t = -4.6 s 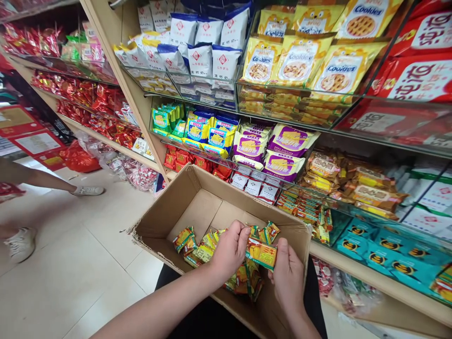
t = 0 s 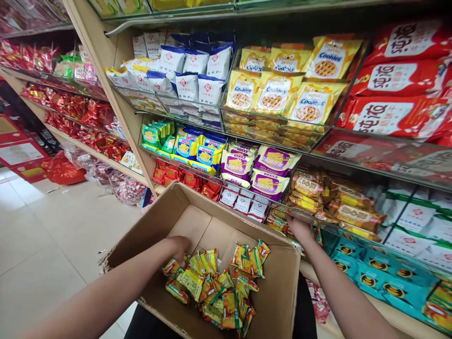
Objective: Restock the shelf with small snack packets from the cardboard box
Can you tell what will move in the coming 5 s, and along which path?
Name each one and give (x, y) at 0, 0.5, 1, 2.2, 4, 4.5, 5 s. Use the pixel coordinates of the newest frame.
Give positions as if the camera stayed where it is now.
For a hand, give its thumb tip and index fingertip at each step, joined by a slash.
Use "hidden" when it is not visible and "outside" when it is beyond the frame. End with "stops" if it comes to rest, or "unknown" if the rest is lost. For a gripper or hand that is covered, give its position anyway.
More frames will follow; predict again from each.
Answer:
yellow-green snack packet: (210, 261) (211, 258) (227, 244) (252, 274) (288, 222) hidden hidden
left hand: (183, 272)/(184, 259) (217, 258)/(214, 250) (228, 241)/(226, 234) (235, 251)/(228, 276) (245, 310)/(248, 308) (244, 314)/(248, 310) (212, 273)/(219, 259)

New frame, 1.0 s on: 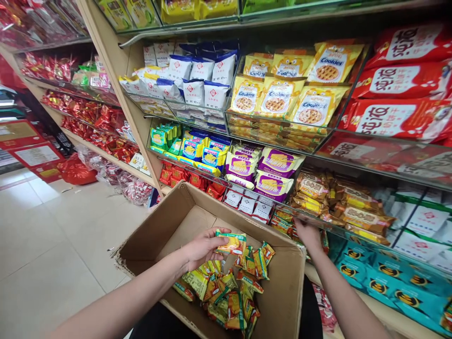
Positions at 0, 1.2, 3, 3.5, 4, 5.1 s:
yellow-green snack packet: (231, 243) (255, 273) (293, 223) hidden hidden hidden
yellow-green snack packet: hidden hidden hidden hidden (218, 265) (250, 267)
left hand: (232, 240)/(230, 233) (239, 249)/(232, 273) (248, 307)/(251, 306) (247, 312)/(251, 308) (216, 271)/(224, 258) (245, 257)/(242, 253)
right hand: (295, 215)/(295, 221) (278, 263)/(273, 275) (292, 224)/(296, 223) (287, 220)/(290, 219) (299, 232)/(303, 229) (299, 280)/(300, 273)

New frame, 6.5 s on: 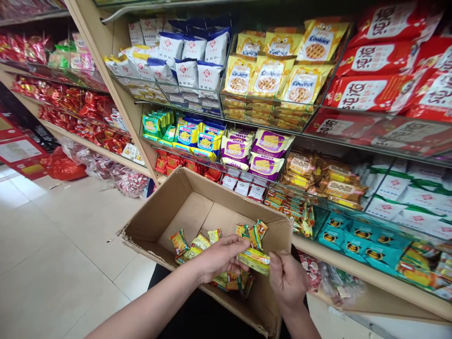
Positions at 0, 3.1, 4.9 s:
left hand: (250, 238)/(249, 246) (211, 251)/(215, 235) unknown
right hand: (272, 254)/(273, 267) (280, 254)/(277, 248) unknown

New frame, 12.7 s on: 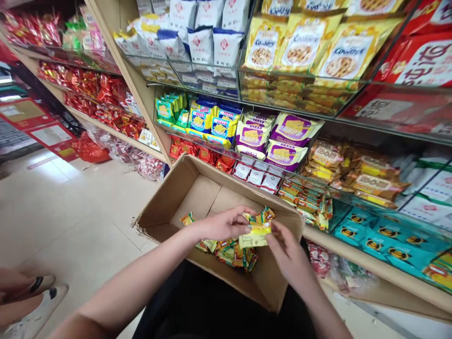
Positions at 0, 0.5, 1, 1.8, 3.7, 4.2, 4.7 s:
yellow-green snack packet: (255, 235) (253, 230) (256, 235) (282, 233) hidden hidden hidden
yellow-green snack packet: hidden hidden hidden hidden hidden (260, 224) (263, 246)
left hand: (253, 231)/(257, 218) (241, 209)/(240, 223) (236, 205)/(239, 223) (258, 236)/(256, 212) (242, 271)/(245, 263) (260, 222)/(261, 216) (273, 235)/(269, 232)
right hand: (268, 233)/(266, 228) (272, 222)/(267, 231) (275, 235)/(274, 236) (296, 241)/(297, 231) (305, 179)/(308, 176) (314, 223)/(316, 220) (282, 242)/(288, 228)

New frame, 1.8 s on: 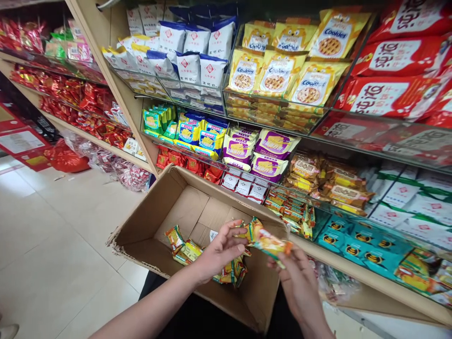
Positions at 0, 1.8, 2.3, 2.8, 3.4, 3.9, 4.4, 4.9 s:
yellow-green snack packet: hidden hidden (249, 235) (252, 259) (257, 258) (256, 258) (261, 262) (308, 240)
left hand: (245, 249)/(244, 224) (232, 288)/(235, 279) (249, 233)/(251, 227) (261, 247)/(257, 244) (257, 254)/(247, 246) (241, 238)/(240, 249) (244, 237)/(244, 250) (245, 245)/(246, 248)
right hand: (282, 252)/(283, 241) (290, 188)/(293, 185) (300, 231)/(302, 228) (270, 254)/(275, 239) (269, 243)/(263, 250) (274, 248)/(266, 256) (282, 250)/(271, 254) (311, 243)/(313, 240)

